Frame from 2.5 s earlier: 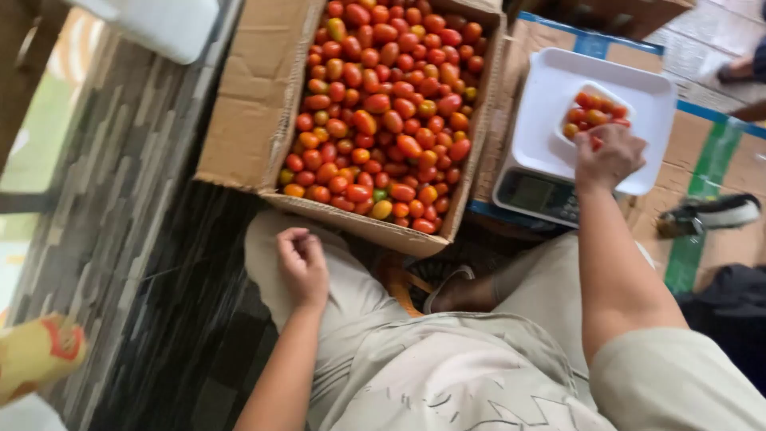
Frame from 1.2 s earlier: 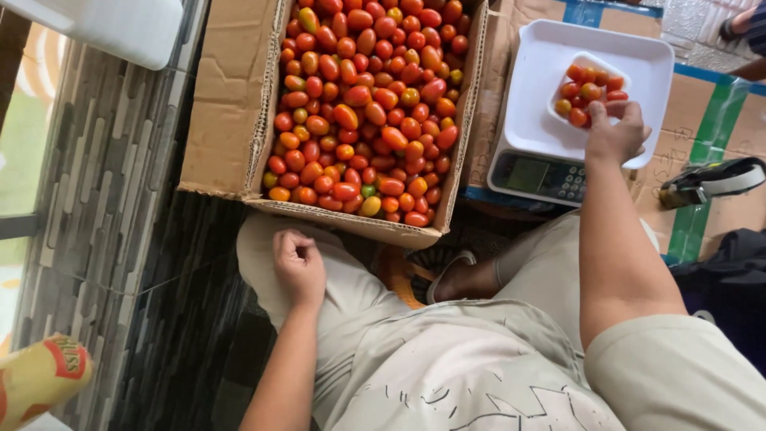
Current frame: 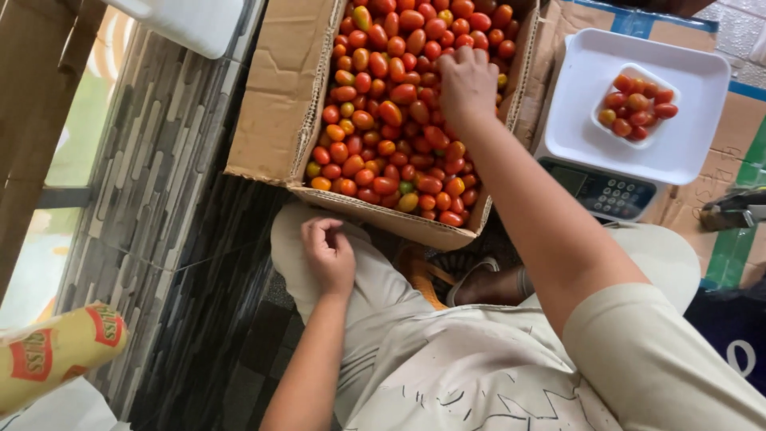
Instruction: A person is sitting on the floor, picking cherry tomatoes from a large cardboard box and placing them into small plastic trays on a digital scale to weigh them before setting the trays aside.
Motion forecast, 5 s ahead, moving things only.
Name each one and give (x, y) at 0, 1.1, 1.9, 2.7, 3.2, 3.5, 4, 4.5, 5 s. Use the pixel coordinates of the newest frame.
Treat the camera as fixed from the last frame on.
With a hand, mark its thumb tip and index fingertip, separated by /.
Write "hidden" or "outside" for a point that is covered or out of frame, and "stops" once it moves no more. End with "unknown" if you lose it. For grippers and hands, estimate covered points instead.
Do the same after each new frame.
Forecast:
right hand: (456, 84)/(443, 66) (674, 97)/(675, 92) (451, 89)/(427, 76) (661, 116)/(678, 110) (647, 138)/(666, 120) (657, 147)/(679, 127) (654, 134)/(669, 130) (656, 129)/(671, 131) (703, 119)/(739, 99)

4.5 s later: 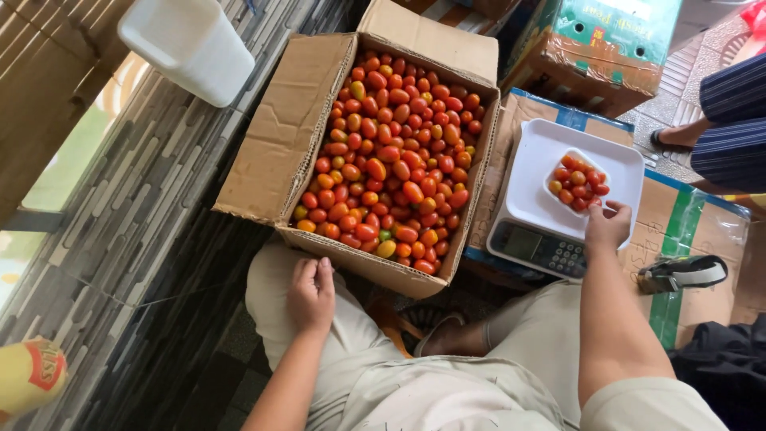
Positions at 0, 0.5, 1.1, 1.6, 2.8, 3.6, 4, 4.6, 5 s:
left hand: (323, 262)/(331, 271) (324, 261)/(329, 274) (323, 279)/(321, 279) (321, 277)/(324, 277) (332, 264)/(322, 277) (325, 271)/(322, 275) (322, 270)/(322, 273) (306, 274)/(300, 266) (309, 272)/(308, 266)
right hand: (595, 202)/(607, 203) (630, 196)/(654, 182) (628, 143)/(639, 99) (615, 145)/(636, 102) unknown

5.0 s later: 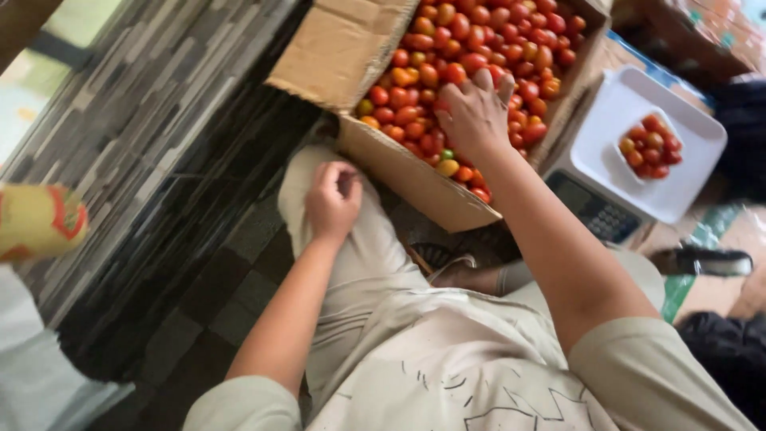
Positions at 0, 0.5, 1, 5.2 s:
right hand: (447, 110)/(451, 99) (634, 132)/(645, 129) (654, 127)/(647, 129) (501, 152)/(503, 149)

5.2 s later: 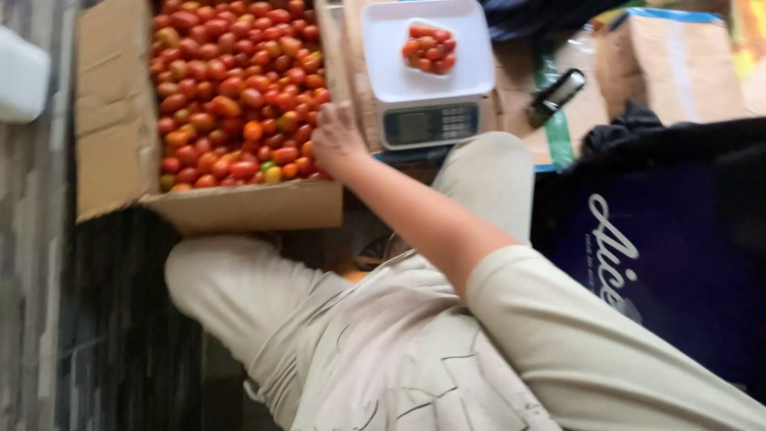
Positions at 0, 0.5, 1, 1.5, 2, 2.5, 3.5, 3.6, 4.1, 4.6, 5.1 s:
white foam tray filled with cherry tomatoes: (429, 48) (429, 48) (429, 48) (429, 48) (429, 48) (429, 48) (429, 48) (429, 48) (429, 48) (427, 57) (390, 56)
orange-red cherry tomato: hidden hidden (320, 144) (404, 128) (417, 139) (449, 65) (439, 79) (439, 79) (439, 79) hidden hidden
right hand: (326, 147)/(326, 144) (313, 145)/(305, 137) (331, 140)/(320, 133) (404, 142)/(406, 111) (416, 153)/(415, 127) (445, 74)/(450, 60) (482, 73)/(485, 53) (481, 76)/(486, 57) (469, 90)/(470, 82) (450, 89)/(451, 73) (425, 76)/(432, 65)

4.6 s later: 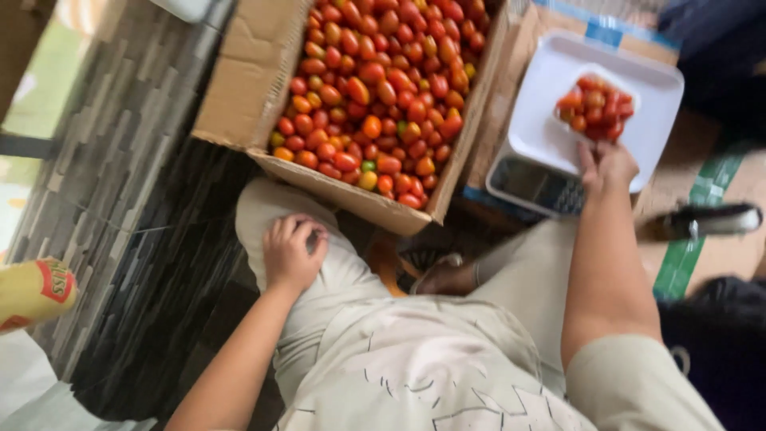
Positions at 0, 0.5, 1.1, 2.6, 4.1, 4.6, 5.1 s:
white foam tray filled with cherry tomatoes: (595, 108) (560, 101) (215, 147) (66, 177) (75, 173) stops
white foam tray: hidden hidden hidden outside (582, 120) stops
red cherry tomato: hidden hidden hidden hidden (54, 62) (54, 62) (89, 85)
left hand: (321, 237)/(322, 232) (326, 234)/(324, 229) (209, 200)/(219, 170) (79, 204)/(74, 192) (147, 121)/(124, 114) (97, 44)/(86, 80) (100, 83)/(99, 89)
right hand: (597, 146)/(609, 129) (582, 132)/(597, 122) (288, 145)/(288, 138) outside (392, 130)/(390, 95) (392, 138)/(402, 98) (390, 133)/(397, 92)

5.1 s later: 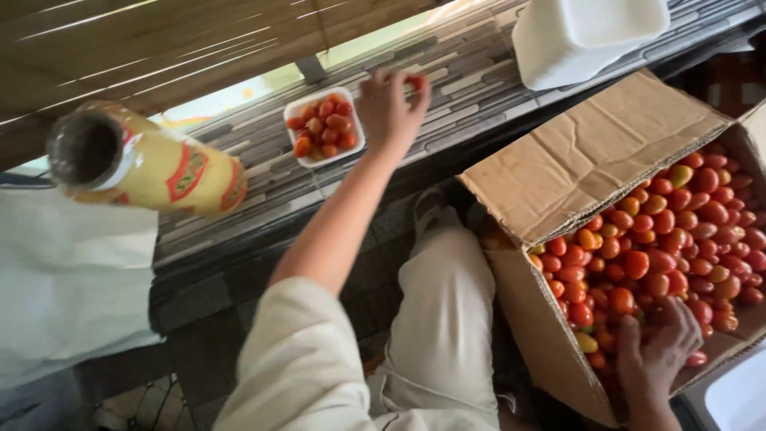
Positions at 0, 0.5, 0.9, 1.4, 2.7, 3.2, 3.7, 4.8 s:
red cherry tomato: (415, 81) (312, 106) (315, 107) (315, 108) hidden hidden hidden hidden
handful of cherry tomatoes: hidden hidden hidden hidden hidden hidden (637, 249) outside
left hand: (417, 81)/(408, 82) (298, 117)/(311, 102) (299, 117)/(314, 100) (305, 101)/(315, 102) (392, 197)/(390, 210) (488, 308)/(484, 296) (487, 304)/(483, 292) (475, 294)/(472, 283)
right hand: (631, 323)/(673, 300) (667, 347)/(716, 335) (668, 353)/(720, 344) (658, 354)/(706, 340) (671, 354)/(709, 344) (625, 229)/(657, 202) (601, 267)/(625, 234) outside

